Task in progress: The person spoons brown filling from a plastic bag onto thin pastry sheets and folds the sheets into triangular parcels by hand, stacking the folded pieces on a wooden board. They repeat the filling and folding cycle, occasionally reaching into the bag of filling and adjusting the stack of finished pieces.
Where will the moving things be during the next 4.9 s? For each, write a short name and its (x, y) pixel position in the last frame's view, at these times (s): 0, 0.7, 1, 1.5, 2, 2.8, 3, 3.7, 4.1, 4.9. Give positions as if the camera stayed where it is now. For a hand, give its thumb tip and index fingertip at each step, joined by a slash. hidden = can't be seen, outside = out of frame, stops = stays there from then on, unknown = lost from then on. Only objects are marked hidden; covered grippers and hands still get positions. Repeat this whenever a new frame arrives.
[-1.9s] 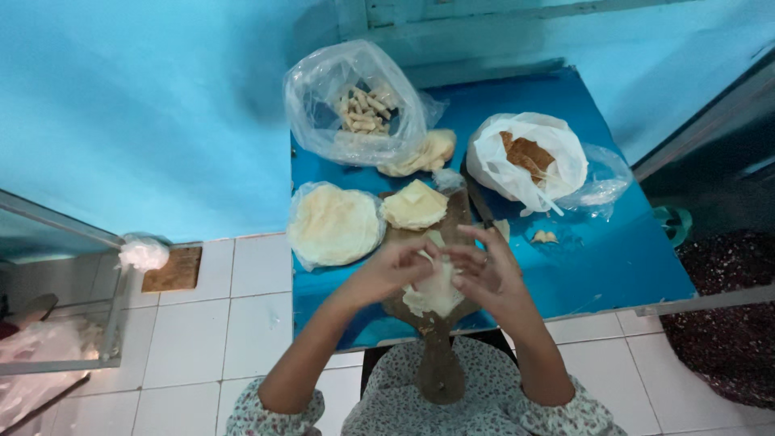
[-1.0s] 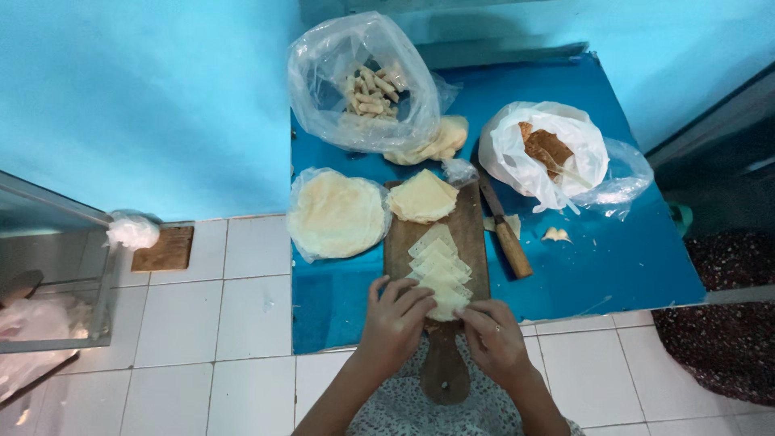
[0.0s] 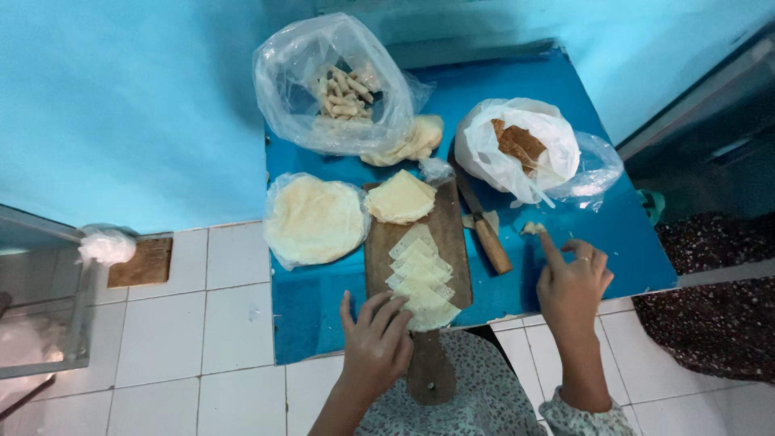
left hand: (405, 333)/(408, 314) (411, 340)/(411, 318) (413, 337)/(408, 314) (413, 337)/(408, 314) (414, 339)/(407, 315) (414, 340)/(408, 316) (418, 339)/(406, 313) (419, 320)/(406, 292) stops
right hand: (551, 267)/(541, 236) (475, 311)/(443, 285) (446, 309)/(416, 285) (440, 309)/(412, 289) (451, 312)/(414, 293) (453, 301)/(424, 279) (464, 287)/(432, 264) (439, 283)/(421, 261) (501, 277)/(477, 250) (546, 261)/(527, 232)

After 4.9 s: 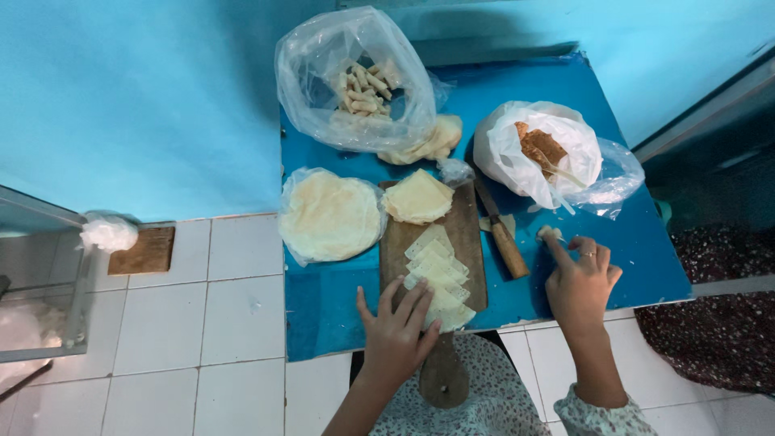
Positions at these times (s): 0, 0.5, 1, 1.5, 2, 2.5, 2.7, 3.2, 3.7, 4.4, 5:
left hand: (438, 321)/(429, 292) (436, 321)/(427, 292) (435, 320)/(426, 291) (434, 320)/(428, 292) (439, 319)/(426, 290) (433, 307)/(419, 273) (431, 306)/(418, 273) (433, 306)/(419, 272) (435, 296)/(420, 266) (426, 285)/(417, 260) (425, 285)/(416, 261)
right hand: (567, 267)/(549, 238) (469, 299)/(439, 276) (461, 297)/(434, 275) (577, 269)/(561, 237) (553, 279)/(531, 253) (458, 280)/(434, 256) (458, 281)/(443, 254) (454, 281)/(433, 254) (459, 272)/(431, 243) (457, 253)/(440, 243) (484, 257)/(462, 236)

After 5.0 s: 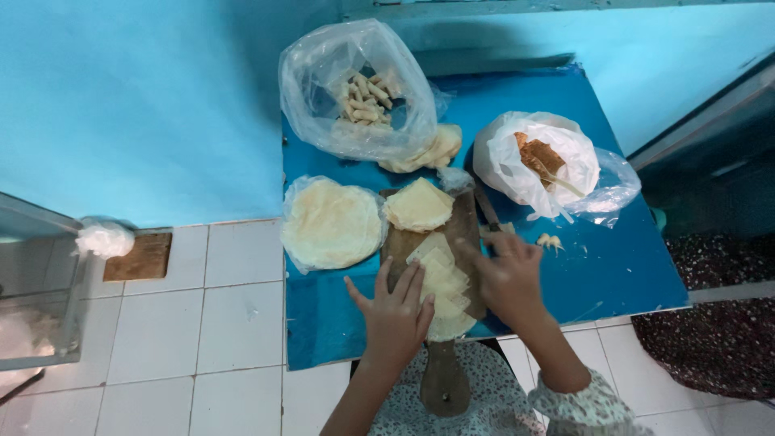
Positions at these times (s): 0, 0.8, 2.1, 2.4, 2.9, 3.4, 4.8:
left hand: (429, 295)/(419, 270) (430, 295)/(422, 270) (427, 300)/(417, 275) (418, 318)/(408, 295) (415, 323)/(405, 302) (417, 324)/(407, 303) (411, 324)/(400, 306)
right hand: (488, 267)/(466, 245) (517, 281)/(489, 252) (564, 214)/(597, 196) (573, 194)/(609, 167) (565, 196)/(608, 177) (579, 185)/(623, 171) (589, 173)/(639, 153)

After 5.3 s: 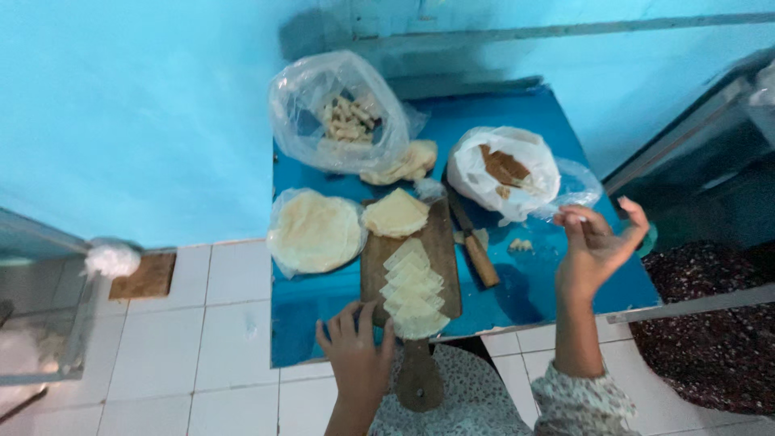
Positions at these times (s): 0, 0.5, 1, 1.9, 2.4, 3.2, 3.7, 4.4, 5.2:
small white plastic fork: (539, 206) (453, 313) (450, 321) (459, 305) (523, 176) (506, 258) (453, 320) (475, 293) (508, 190)
left hand: (390, 323)/(372, 303) (397, 335)/(383, 324) (399, 333)/(391, 324) (398, 332)/(388, 318) (397, 329)/(388, 319) (397, 335)/(389, 324) (399, 334)/(392, 324) (398, 332)/(394, 322) (402, 335)/(398, 317)
right hand: (570, 214)/(617, 206) (485, 313)/(513, 285) (481, 326)/(513, 299) (500, 313)/(536, 290) (538, 170)/(570, 153) (548, 264)/(587, 249) (488, 323)/(520, 299) (522, 298)/(564, 289) (439, 326)/(474, 293)

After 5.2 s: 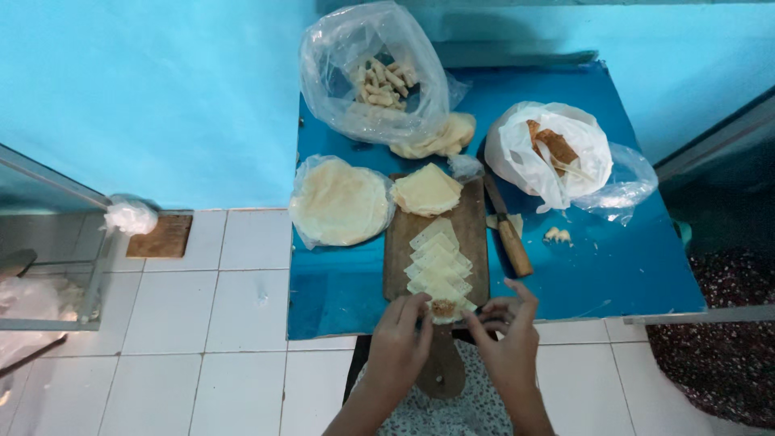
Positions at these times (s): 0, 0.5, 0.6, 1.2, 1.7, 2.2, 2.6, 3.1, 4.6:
left hand: (427, 319)/(425, 299) (431, 323)/(431, 304) (435, 324)/(430, 303) (440, 323)/(442, 304) (430, 322)/(435, 300) (428, 329)/(440, 304) (435, 325)/(442, 306) (434, 317)/(443, 305) (439, 310)/(442, 296)
right hand: (467, 314)/(509, 282) (461, 315)/(502, 291) (461, 315)/(502, 292) (462, 317)/(503, 293) (449, 323)/(467, 307) (461, 326)/(453, 306) (456, 314)/(472, 286) (455, 314)/(462, 296) (456, 304)/(461, 271)

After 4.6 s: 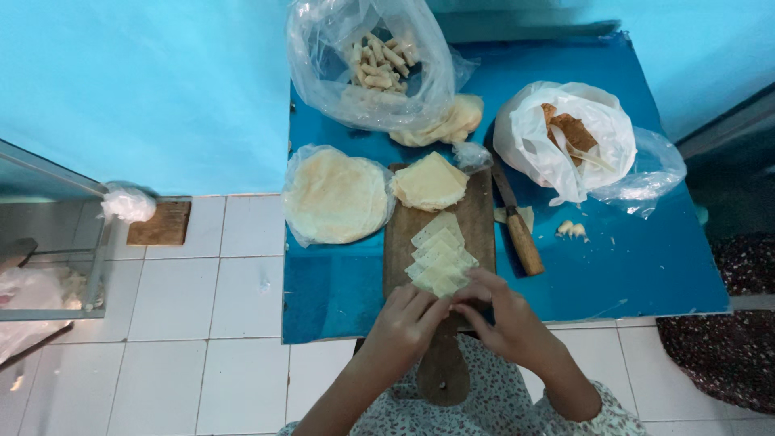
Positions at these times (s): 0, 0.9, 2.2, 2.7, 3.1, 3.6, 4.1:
thin pale pastry sheet: (449, 304) (449, 294) (439, 271) (455, 274) (380, 48) hidden hidden
left hand: (441, 320)/(445, 305) (444, 303)/(445, 295) (431, 282)/(434, 269) (457, 284)/(456, 272) (393, 93)/(387, 45) (433, 280)/(425, 249) (433, 301)/(421, 272)
right hand: (460, 311)/(466, 276) (459, 304)/(457, 271) (453, 280)/(451, 248) (460, 279)/(477, 223) (601, 194)/(646, 159) (598, 156)/(640, 127) (605, 163)/(633, 128)

